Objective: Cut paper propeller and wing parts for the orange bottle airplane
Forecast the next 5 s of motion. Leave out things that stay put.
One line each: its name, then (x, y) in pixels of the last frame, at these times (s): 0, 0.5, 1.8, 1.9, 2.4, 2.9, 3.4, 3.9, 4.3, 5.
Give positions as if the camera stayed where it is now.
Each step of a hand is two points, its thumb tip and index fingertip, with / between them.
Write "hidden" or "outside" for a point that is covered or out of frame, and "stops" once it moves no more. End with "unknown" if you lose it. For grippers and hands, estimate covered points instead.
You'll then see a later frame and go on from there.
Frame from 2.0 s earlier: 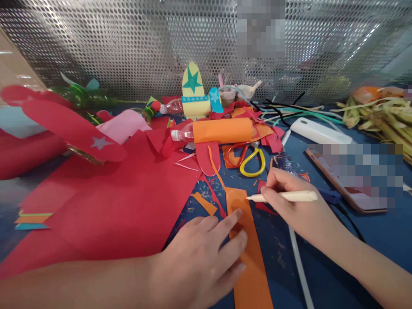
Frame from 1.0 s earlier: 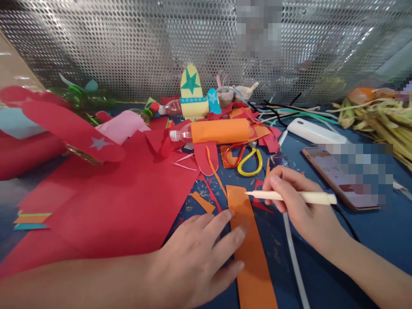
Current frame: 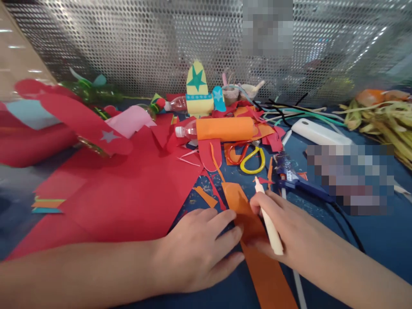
long orange paper strip: (257, 251) (260, 198) (257, 237) (252, 235) (259, 248) (254, 251) (254, 250) (255, 251) stops
cream white pen: (268, 219) (298, 184) (275, 207) (269, 205) (288, 187) (269, 202) (267, 200) (265, 200) (267, 195) (271, 193)
left hand: (240, 252)/(240, 233) (230, 227)/(235, 220) (217, 176)/(220, 167) (220, 180)/(220, 174) (239, 250)/(245, 229) (239, 257)/(243, 234) (239, 256)/(244, 233) (239, 254)/(244, 233) stops
right hand: (257, 234)/(256, 220) (268, 184)/(280, 178) (255, 224)/(267, 207) (253, 221)/(262, 205) (263, 177)/(260, 184) (242, 195)/(256, 198) (242, 195)/(256, 201) (240, 193)/(255, 200) (243, 187)/(258, 195) (247, 185)/(260, 191)

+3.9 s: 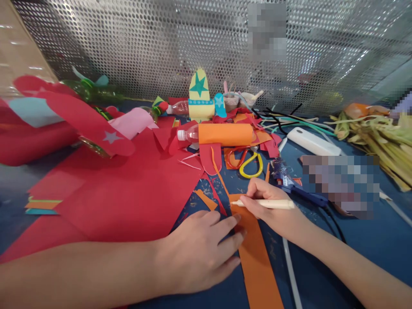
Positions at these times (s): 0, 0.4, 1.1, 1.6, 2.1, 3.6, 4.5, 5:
cream white pen: (265, 203) (267, 199) (270, 197) (268, 197) (277, 195) (282, 201) (267, 208) (287, 204)
right hand: (240, 197)/(254, 204) (243, 190)/(257, 198) (248, 188)/(259, 195) (246, 189)/(259, 196) (255, 188)/(267, 196) (255, 192)/(269, 199) (243, 203)/(257, 209) (258, 193)/(273, 204)

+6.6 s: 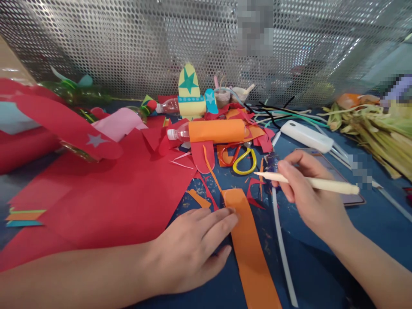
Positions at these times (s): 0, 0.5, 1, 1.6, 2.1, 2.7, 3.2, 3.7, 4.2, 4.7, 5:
long orange paper strip: (251, 251) (233, 262) (233, 262) (233, 262) (235, 243) (233, 243) (223, 242) (194, 175) (196, 165) (194, 176) (190, 185)
cream white pen: (307, 182) (264, 223) (249, 253) hidden (282, 167) (254, 167) (273, 162) stops
red and yellow scissors: (238, 157) (238, 157) (238, 157) (238, 157) (238, 157) (238, 157) (242, 157) (251, 165) (281, 193) (293, 209) (311, 205)
left hand: (226, 242)/(238, 221) (203, 200)/(215, 188) (205, 220)/(228, 212) (212, 298)/(237, 227) (217, 195)/(204, 173) (214, 209)/(210, 194) (216, 201)/(213, 177) (217, 135)/(216, 135) (213, 121)/(213, 128) (219, 122)/(218, 129) (229, 142)/(230, 145)
right hand: (273, 164)/(281, 178) (251, 204)/(259, 209) (237, 228)/(243, 237) (231, 240)/(236, 260) (273, 174)/(259, 164) (251, 158)/(244, 155) (231, 143)/(232, 141) unknown

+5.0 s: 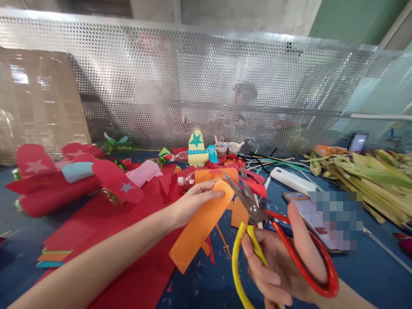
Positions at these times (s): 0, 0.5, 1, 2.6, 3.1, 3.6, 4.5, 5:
long orange paper strip: (202, 225) (203, 229) (196, 168) (236, 242) (239, 242) (247, 246) stops
red and yellow scissors: (265, 233) (270, 244) (280, 217) (267, 233) stops
left hand: (227, 193)/(228, 194) (231, 207)/(234, 212) (216, 150)/(215, 154) (245, 189)/(234, 200) (245, 192)/(235, 200) (247, 194)/(237, 200) stops
right hand: (281, 204)/(250, 253) (285, 207)/(268, 287) (294, 192)/(258, 219) (265, 251)/(240, 238) (266, 247)/(242, 242) (258, 242)/(235, 229) (252, 236)/(234, 233) (259, 237)/(236, 238)

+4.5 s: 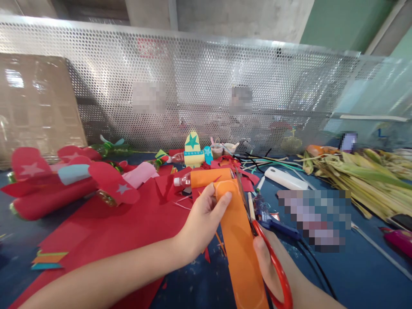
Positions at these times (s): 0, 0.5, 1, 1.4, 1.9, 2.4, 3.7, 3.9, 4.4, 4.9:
long orange paper strip: (239, 242) (239, 241) (231, 225) (228, 218) (218, 210) hidden (209, 202) (206, 201) (203, 201) (203, 205)
left hand: (237, 191)/(232, 197) (236, 191)/(231, 197) (236, 189)/(230, 194) (234, 189)/(229, 194) (231, 183)/(223, 190) unknown

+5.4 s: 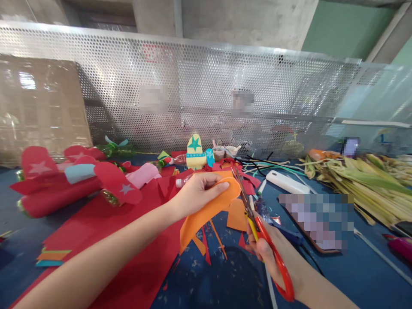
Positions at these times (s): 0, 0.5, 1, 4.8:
long orange paper strip: (206, 209) (206, 210) (201, 208) (205, 198)
red and yellow scissors: (256, 221) (258, 224) (257, 224) (258, 230)
left hand: (230, 184)/(225, 198) (231, 184)/(221, 199) (229, 185)/(221, 199) (233, 198)/(233, 218)
right hand: (254, 236)/(248, 237) (259, 235)/(256, 244) (261, 238)/(258, 245) (263, 248)/(236, 238)

